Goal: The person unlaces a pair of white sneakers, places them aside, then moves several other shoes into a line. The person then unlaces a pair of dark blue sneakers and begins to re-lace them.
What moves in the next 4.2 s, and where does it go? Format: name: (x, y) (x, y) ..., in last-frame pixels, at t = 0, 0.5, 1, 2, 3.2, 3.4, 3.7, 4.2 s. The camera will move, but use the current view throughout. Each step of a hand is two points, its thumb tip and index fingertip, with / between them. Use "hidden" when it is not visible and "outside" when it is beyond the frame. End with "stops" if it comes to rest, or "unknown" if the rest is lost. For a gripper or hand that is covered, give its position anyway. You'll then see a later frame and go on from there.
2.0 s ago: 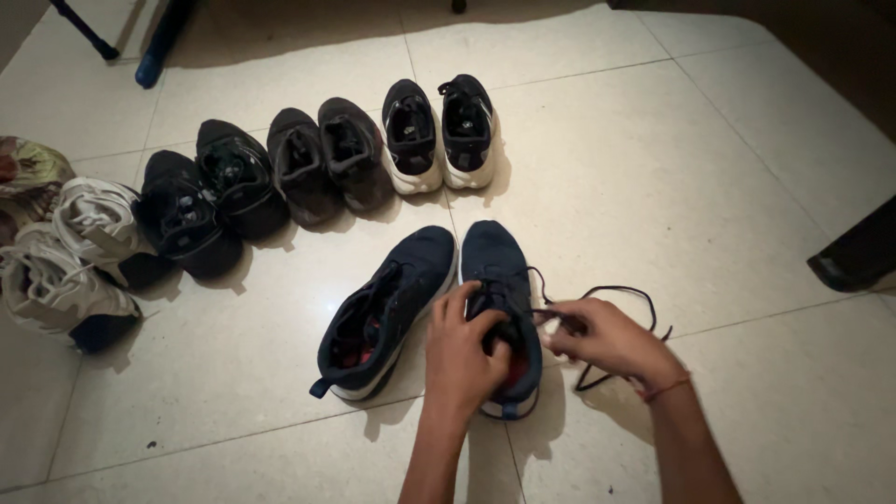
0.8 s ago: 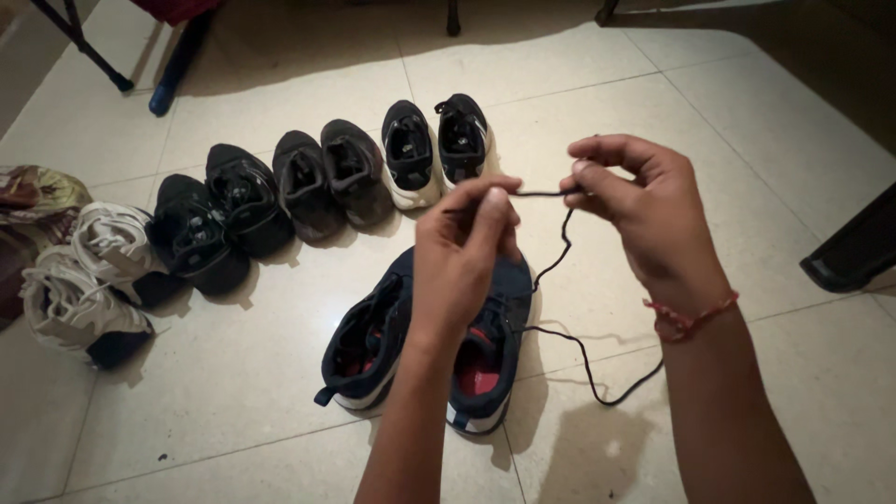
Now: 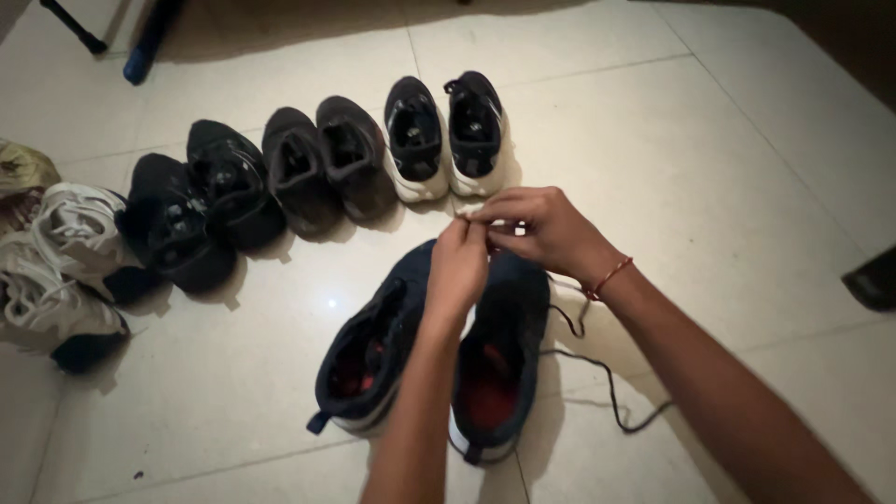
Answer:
dark blue sneaker with red insole: (498, 350) (540, 340) (543, 299) (539, 290) (537, 267) (533, 261) (541, 263) (544, 265)
dark shoelace: (567, 301) (606, 280) (616, 324) (663, 339) (593, 287) (588, 291) stops
left hand: (481, 219)/(486, 221) (525, 312)/(539, 309) (526, 325)/(488, 281) (519, 286)/(531, 244) (580, 285)/(560, 277) (572, 280)/(566, 278) (564, 282)/(560, 284) (566, 288)/(561, 288)
right hand: (491, 237)/(476, 217) (557, 240)/(549, 237) (613, 237)/(611, 249) (660, 256)/(655, 273) (589, 288)/(588, 281) (587, 294)/(583, 288) (595, 294)/(589, 286) (589, 290)/(590, 264)

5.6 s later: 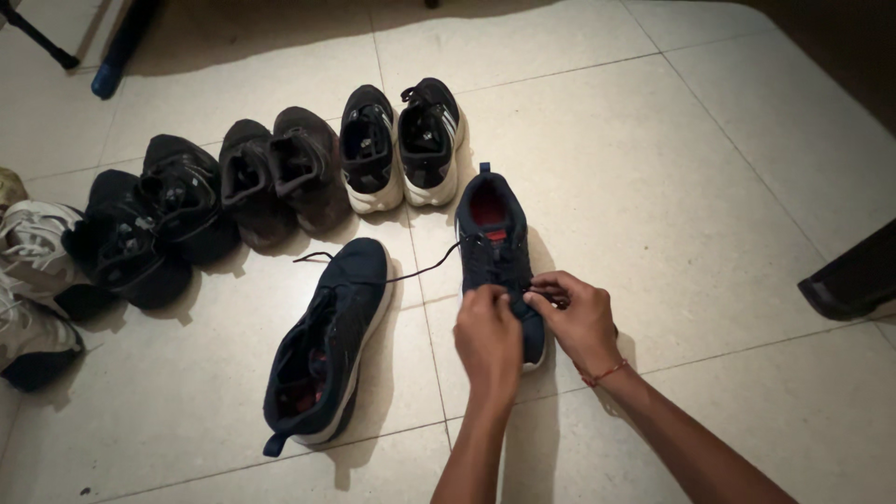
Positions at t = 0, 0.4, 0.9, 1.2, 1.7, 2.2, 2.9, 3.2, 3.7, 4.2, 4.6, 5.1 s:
dark blue sneaker with red insole: (500, 266) (499, 266) (500, 263) (498, 264) (499, 265) (498, 265) (502, 280) (503, 281) (505, 280) (499, 283) (490, 300) (494, 301)
dark shoelace: (532, 290) (528, 289) (527, 287) (524, 286) (526, 290) (534, 293) (441, 283) (353, 258) (430, 281) (422, 290) (437, 299) (489, 324)
left hand: (499, 295)/(500, 292) (495, 290)/(495, 276) (498, 277)/(501, 274) (501, 281)/(508, 277) (507, 288)/(510, 287) (500, 297)/(497, 292) (394, 297)/(391, 281) (225, 272)/(222, 258) (368, 272)/(371, 267) (360, 243)/(372, 248) (449, 292)/(435, 269) (503, 314)/(507, 312)
right hand: (527, 294)/(532, 280) (525, 293)/(528, 283) (525, 290)/(530, 277) (524, 289)/(530, 278) (527, 291)/(534, 284) (518, 296)/(529, 263) (544, 284)/(553, 260) (545, 286)/(559, 255) (571, 247)/(580, 233) (530, 306)/(521, 293) (520, 272)/(511, 268) (501, 290)/(509, 257)

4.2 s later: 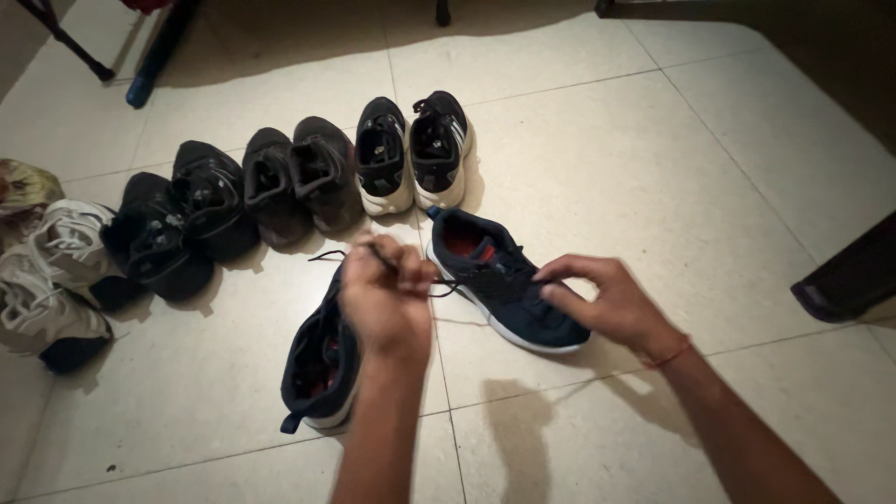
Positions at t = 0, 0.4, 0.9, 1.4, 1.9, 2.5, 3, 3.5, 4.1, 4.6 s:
dark blue sneaker with red insole: (505, 283) (497, 298) (500, 301) (503, 306) (495, 315) (490, 297) (496, 291) (488, 288) (506, 274) (515, 302)
dark shoelace: (434, 283) (447, 294) (495, 321) (452, 359) (479, 338) (440, 331) (481, 288) (553, 266) (442, 225) (615, 208)
left hand: (378, 239)/(389, 244) (458, 288)/(445, 266) (509, 312)/(513, 310) (461, 305)/(463, 304) (485, 287)/(490, 284) (441, 272)/(447, 266) (490, 266)/(497, 248) (520, 284)/(518, 279) (521, 295)/(500, 272) (483, 294)/(468, 296)
right hand: (534, 302)/(526, 290) (525, 269)/(517, 266) (507, 288)/(514, 257) (515, 286)/(517, 256) (505, 297)/(513, 254) (506, 288)/(514, 258) (506, 300)/(475, 271) (591, 279)/(579, 269) (436, 133)/(432, 128) (611, 31)/(593, 44)

